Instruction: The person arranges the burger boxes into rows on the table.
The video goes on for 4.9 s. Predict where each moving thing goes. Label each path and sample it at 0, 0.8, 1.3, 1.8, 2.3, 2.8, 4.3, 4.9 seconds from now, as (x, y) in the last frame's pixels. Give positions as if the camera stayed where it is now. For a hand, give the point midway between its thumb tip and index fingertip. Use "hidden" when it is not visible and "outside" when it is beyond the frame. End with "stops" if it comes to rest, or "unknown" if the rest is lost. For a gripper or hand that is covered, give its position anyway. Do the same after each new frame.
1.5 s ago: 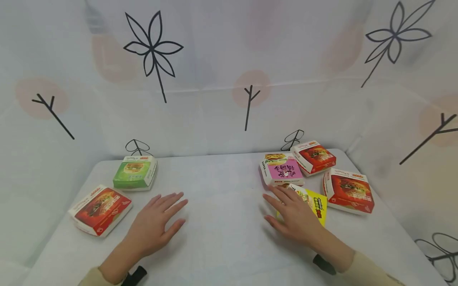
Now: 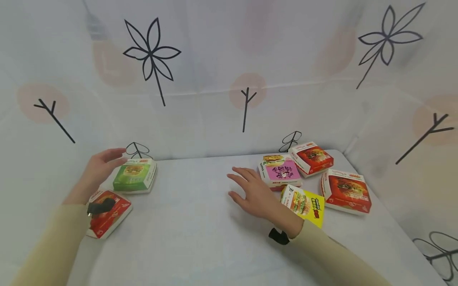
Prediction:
green burger box: (135, 176) (135, 175) (141, 175) (147, 176) (159, 176) (168, 177) (189, 176) (189, 176)
left hand: (131, 153) (135, 166) (141, 166) (148, 168) (159, 170) (169, 170) (188, 169) (190, 170)
right hand: (234, 186) (218, 183) (217, 182) (217, 181) (217, 177) (214, 175) (206, 167) (207, 167)

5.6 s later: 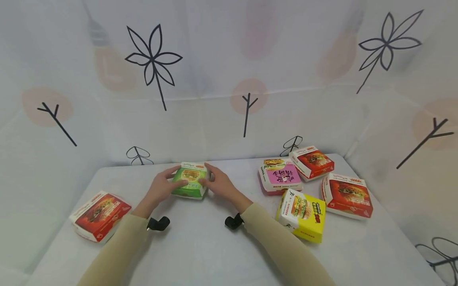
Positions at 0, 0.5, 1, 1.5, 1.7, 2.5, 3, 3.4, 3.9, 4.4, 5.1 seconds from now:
left hand: (189, 173) (189, 174) (188, 174) (193, 182) (194, 183) (187, 177) (188, 173) (189, 174) (189, 175) (188, 174) (181, 171)
right hand: (208, 172) (208, 173) (209, 175) (209, 176) (212, 177) (212, 183) (207, 190) (218, 174) (211, 170) (210, 172) (209, 176)

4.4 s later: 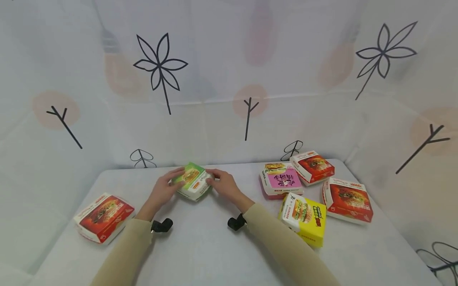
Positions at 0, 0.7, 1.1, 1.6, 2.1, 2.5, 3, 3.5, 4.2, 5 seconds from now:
left hand: (190, 177) (183, 174) (184, 175) (192, 181) (191, 180) (187, 179) (190, 178) (193, 178) (174, 177) (94, 201)
right hand: (212, 176) (211, 179) (210, 181) (210, 182) (207, 183) (206, 183) (208, 182) (211, 180) (214, 179) (215, 179)

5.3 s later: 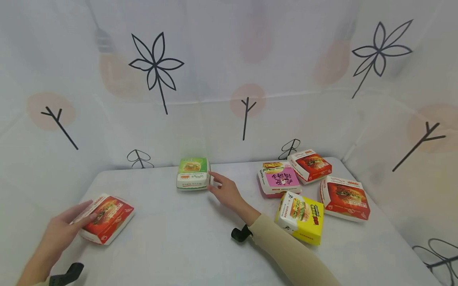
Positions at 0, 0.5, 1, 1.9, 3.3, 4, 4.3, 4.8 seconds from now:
red burger box: (105, 218) (127, 220) (153, 218) (184, 216) stops
left hand: (96, 206) (122, 208) (150, 206) (182, 205) (178, 205) (187, 208) stops
right hand: (215, 179) (214, 179) (212, 183) (202, 199) (205, 209) (207, 204) (204, 199) (202, 201)

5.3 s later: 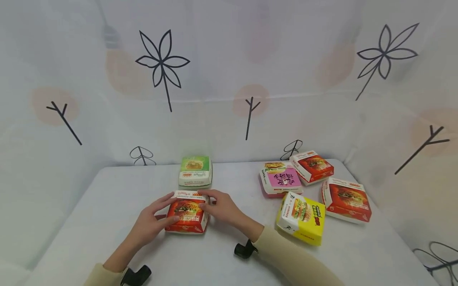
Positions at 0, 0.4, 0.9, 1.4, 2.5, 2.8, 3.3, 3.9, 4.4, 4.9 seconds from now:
left hand: (185, 207) (184, 207) (183, 202) (186, 203) (186, 203) (185, 205) (184, 220) (181, 218) (176, 208) (181, 203)
right hand: (204, 200) (207, 204) (208, 213) (207, 204) (201, 201) (201, 202) (201, 201) (203, 204) (208, 212) (211, 211)

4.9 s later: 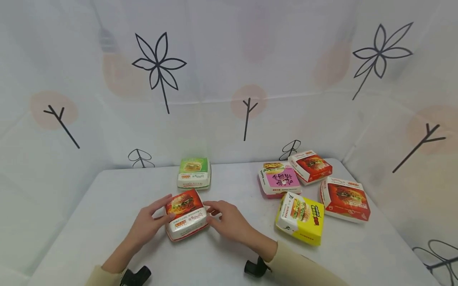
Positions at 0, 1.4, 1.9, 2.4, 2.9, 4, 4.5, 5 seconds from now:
pink burger box: (279, 180) (279, 180) (279, 180) (279, 180) (279, 180) (279, 178) (275, 177) (262, 174)
left hand: (180, 205) (189, 201) (195, 204) stops
right hand: (209, 213) (204, 206) (205, 204) (214, 199) (246, 176) (298, 169) (294, 173) (278, 170)

